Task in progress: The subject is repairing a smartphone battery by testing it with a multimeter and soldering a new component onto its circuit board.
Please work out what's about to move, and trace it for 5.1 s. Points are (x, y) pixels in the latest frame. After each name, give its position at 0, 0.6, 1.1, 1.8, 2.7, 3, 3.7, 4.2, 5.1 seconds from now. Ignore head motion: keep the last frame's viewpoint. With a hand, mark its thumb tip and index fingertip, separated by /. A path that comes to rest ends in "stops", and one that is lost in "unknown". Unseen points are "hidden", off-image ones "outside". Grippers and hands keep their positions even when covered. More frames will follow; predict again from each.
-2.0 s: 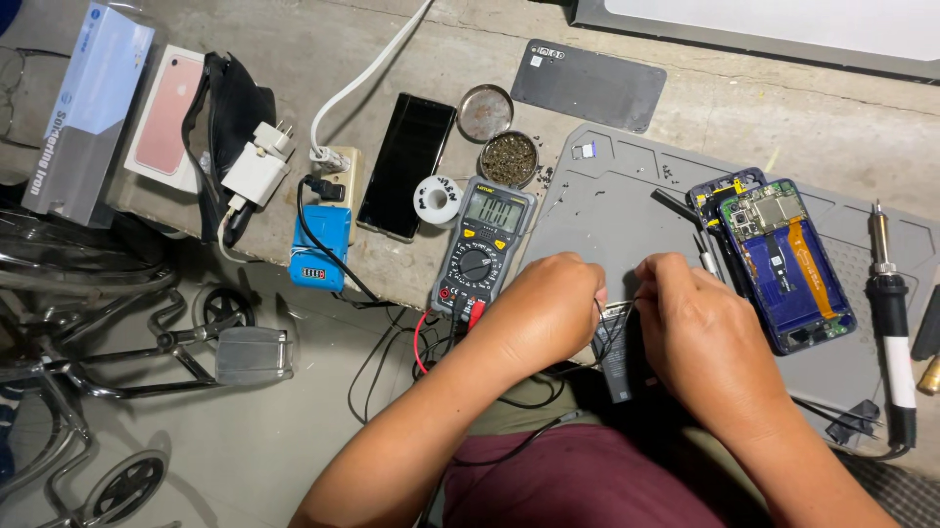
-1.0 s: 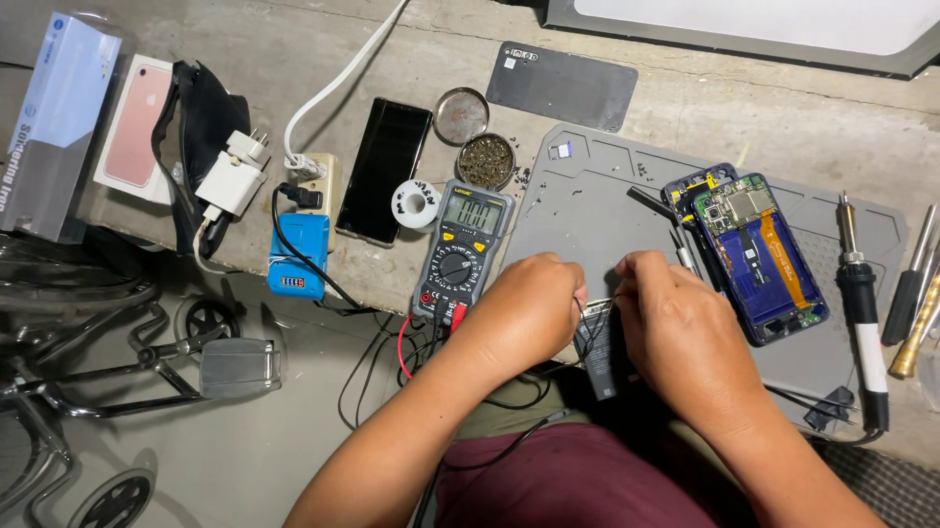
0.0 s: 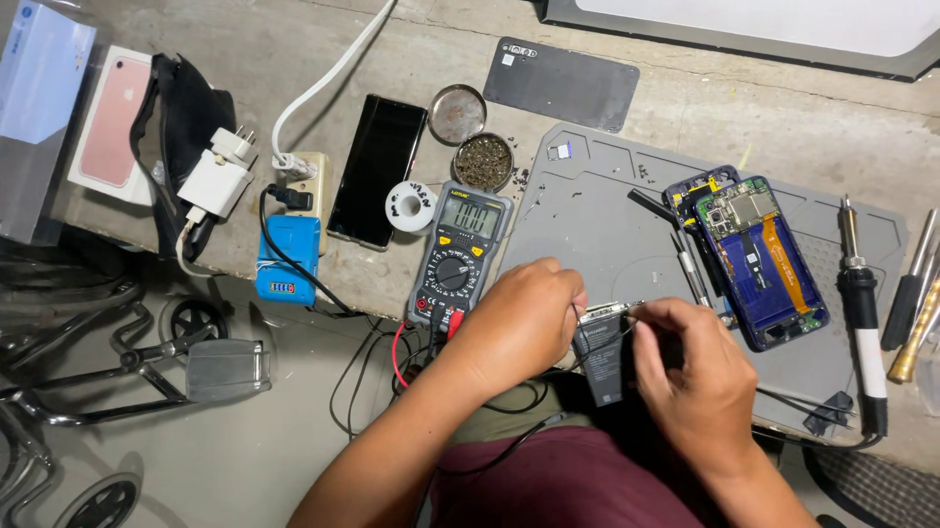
thin black cable with stripped ends: (585, 352) (583, 349) (587, 347) (581, 367) (613, 383) (639, 387) (654, 393) (648, 392) (619, 346)
left hand: (563, 306)/(573, 315) (555, 303)/(574, 312) (557, 302)/(574, 311) (560, 324)/(569, 324) (607, 391)/(622, 373) (626, 391)/(642, 384) (640, 390)/(650, 388) (637, 392)/(647, 392) (611, 309)/(604, 307)
right hand: (639, 324)/(648, 310) (643, 325)/(654, 318) (643, 321)/(656, 317) (643, 340)/(646, 336) (629, 377)/(642, 371) (664, 380)/(671, 380) (782, 386)/(783, 390) (665, 382)/(660, 364) (646, 345)/(646, 343)

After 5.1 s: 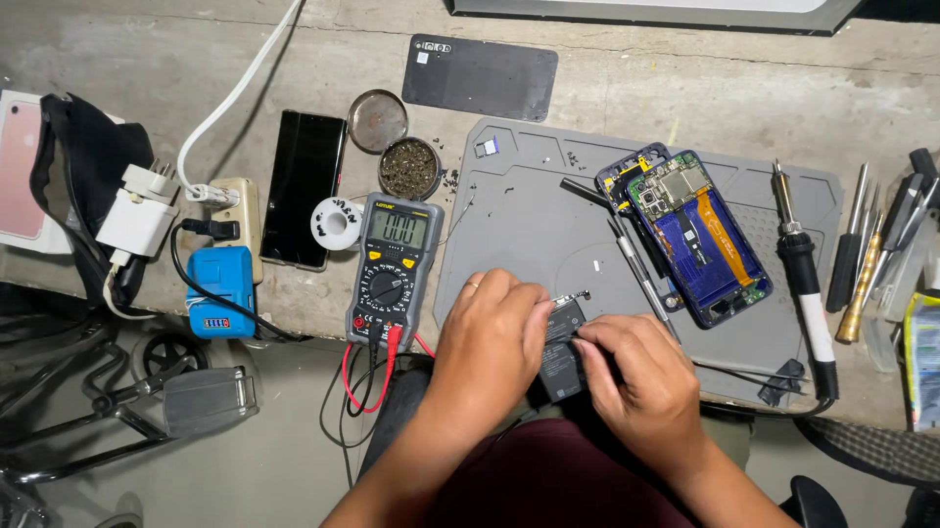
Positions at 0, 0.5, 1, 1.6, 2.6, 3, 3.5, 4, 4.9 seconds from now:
black phone battery: (560, 349) (563, 353) (569, 369) (568, 371) (568, 369) (571, 368) (572, 369) (572, 369) (561, 345)
thin black cable with stripped ends: (558, 340) (552, 340) (529, 387) (529, 392) (531, 391) (532, 391) (533, 392) (532, 391) (551, 325)
left hand: (548, 303)/(543, 302) (545, 312)/(544, 326) (551, 320)/(553, 331) (547, 317)/(556, 326) (542, 319)/(557, 322) (540, 333)/(557, 319) (540, 335)/(558, 321) (548, 336)/(559, 322) (512, 304)/(531, 272)

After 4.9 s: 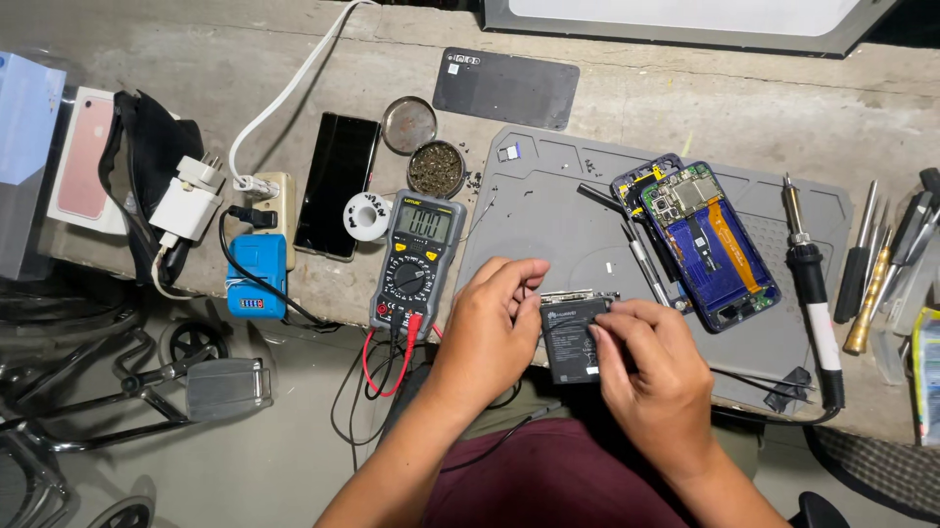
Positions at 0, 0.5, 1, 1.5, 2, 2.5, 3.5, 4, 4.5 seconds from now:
black and white soldering iron: (809, 286) (809, 286) (809, 286) (809, 286) (826, 284) (837, 298) (519, 184) (546, 192) (659, 276)
thin black cable with stripped ends: (566, 320) (571, 326) (589, 330) (605, 339) (640, 360) (636, 351) (448, 332) (488, 297) (521, 359)
left hand: (529, 299)/(548, 270) (552, 318)/(554, 298) (585, 329)/(587, 324) (601, 342)/(604, 339) (655, 361)/(663, 357) (654, 357)/(660, 350) (447, 343)/(417, 344) (471, 328)/(472, 300) (502, 318)/(496, 316)
right hand: (601, 328)/(601, 321) (604, 330)/(608, 326) (657, 337)/(658, 332) (676, 338)/(666, 335) (831, 336)/(858, 315) (843, 365)/(815, 345) (515, 185)/(508, 173) (546, 196)/(543, 185) (676, 287)/(678, 268)

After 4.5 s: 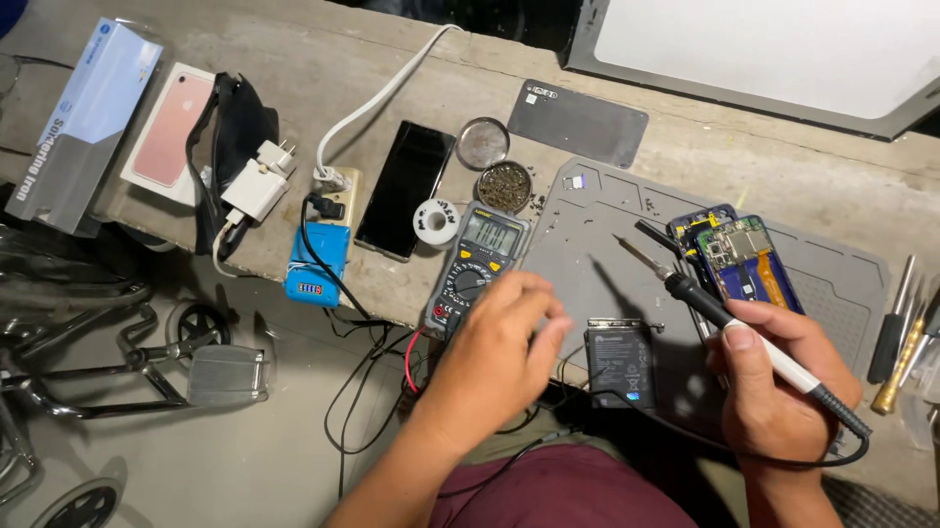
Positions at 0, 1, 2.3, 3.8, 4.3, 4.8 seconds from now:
grey digital multimeter: (476, 267) (476, 267) (487, 266) (87, 125) (142, 109) (147, 146)
black and white soldering iron: (715, 312) (736, 394) (716, 369) hidden hidden (603, 259)
red multimeter test lead: (408, 362) (408, 362) hidden (295, 268) (317, 257) (262, 244)
left hand: (568, 331)/(560, 328) (523, 256)/(537, 254) (503, 308)/(463, 257) (91, 173)/outside (154, 146)/(45, 98) (211, 307)/(208, 308)
right hand: (736, 324)/(736, 307) (760, 428)/(764, 387) (734, 393)/(745, 369) unknown

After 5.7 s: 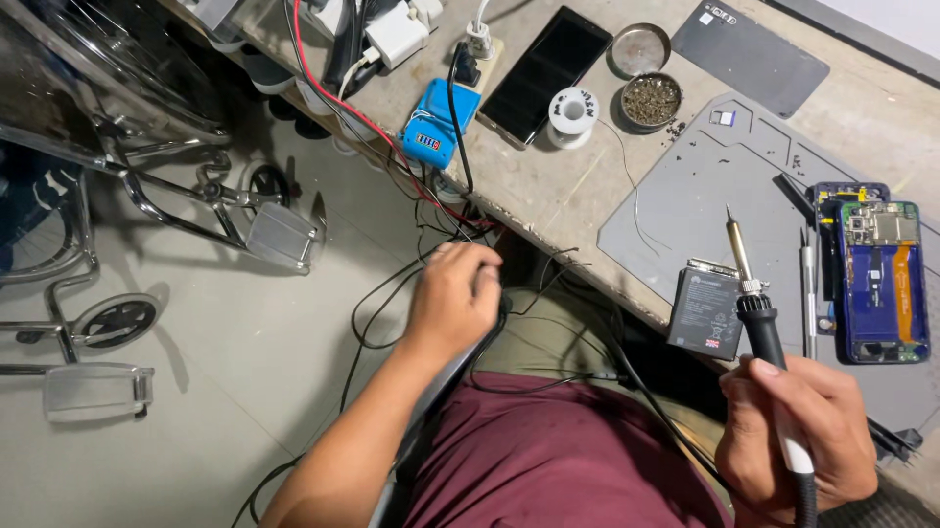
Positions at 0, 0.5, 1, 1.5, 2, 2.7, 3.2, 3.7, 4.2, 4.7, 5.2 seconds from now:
black and white soldering iron: (764, 337) (746, 327) (737, 325) (728, 326) (721, 311) (754, 344) (739, 350) (730, 340) (660, 322) (593, 299) (546, 289)
thin black cable with stripped ends: (545, 279) (545, 279) (545, 279) (545, 279) (545, 279) (549, 260) (589, 286) (583, 287) (553, 302) (313, 304) (281, 252)
red multimeter test lead: (374, 132) (374, 132) (449, 208) (396, 240) (302, 56) stops
left hand: (494, 275)/(503, 264) (473, 241)/(455, 217) (497, 240)/(501, 244) (416, 242)/(429, 249) (283, 214)/(244, 221) (524, 278)/(536, 272) (547, 294)/(528, 307) (533, 289)/(516, 304) (529, 292)/(525, 300) (392, 292)/(393, 283) (347, 248)/(361, 227)
right hand: (738, 368)/(761, 365) (718, 365)/(730, 352) (721, 356)/(734, 347) (713, 360)/(722, 355) (709, 351)/(717, 338) (736, 368)/(748, 370) (723, 384)/(737, 373) (716, 371)/(729, 366) (651, 352)/(653, 338) (595, 328)/(577, 328) (548, 321)/(531, 326)

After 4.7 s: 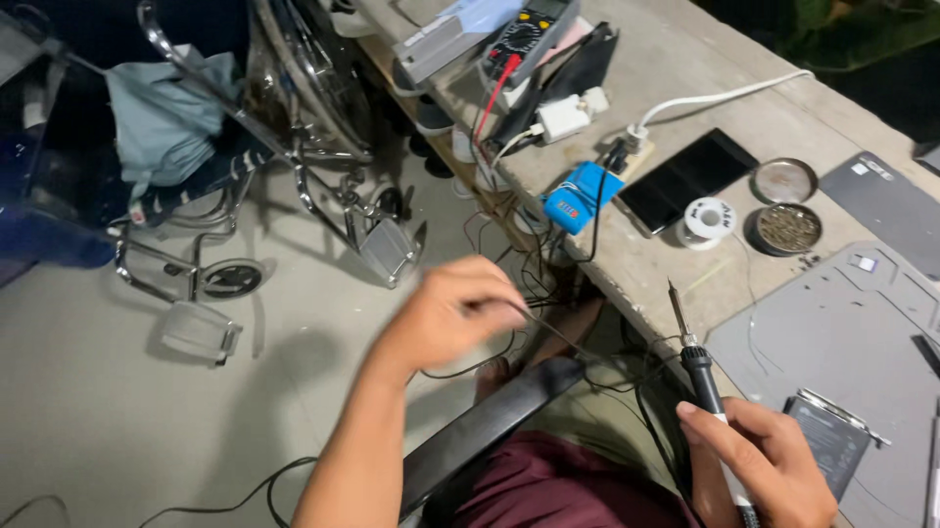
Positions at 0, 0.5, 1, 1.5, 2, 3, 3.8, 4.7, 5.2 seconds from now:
black and white soldering iron: (707, 389) (665, 365) (894, 471) outside (879, 303) (881, 308) outside outside outside
thin black cable with stripped ends: (523, 311) (511, 267) (809, 334) (871, 362) (803, 355) (796, 362) hidden hidden hidden
strand of solder wire: (750, 308) (750, 308) (750, 308) (750, 308) (750, 308) (750, 308) (748, 272) (744, 289) (747, 287)
left hand: (521, 325)/(524, 318) (497, 278)/(511, 265) (723, 367)/(730, 357) (776, 372)/(789, 363) (756, 364)/(755, 363) (752, 355)/(753, 360) (771, 336)/(812, 345) (823, 367)/(818, 376) (824, 377)/(826, 383)
right hand: (700, 417)/(685, 410) (658, 395)/(643, 393) (863, 499)/(905, 483) outside (873, 297)/(889, 284) (881, 311)/(893, 297) outside outside outside

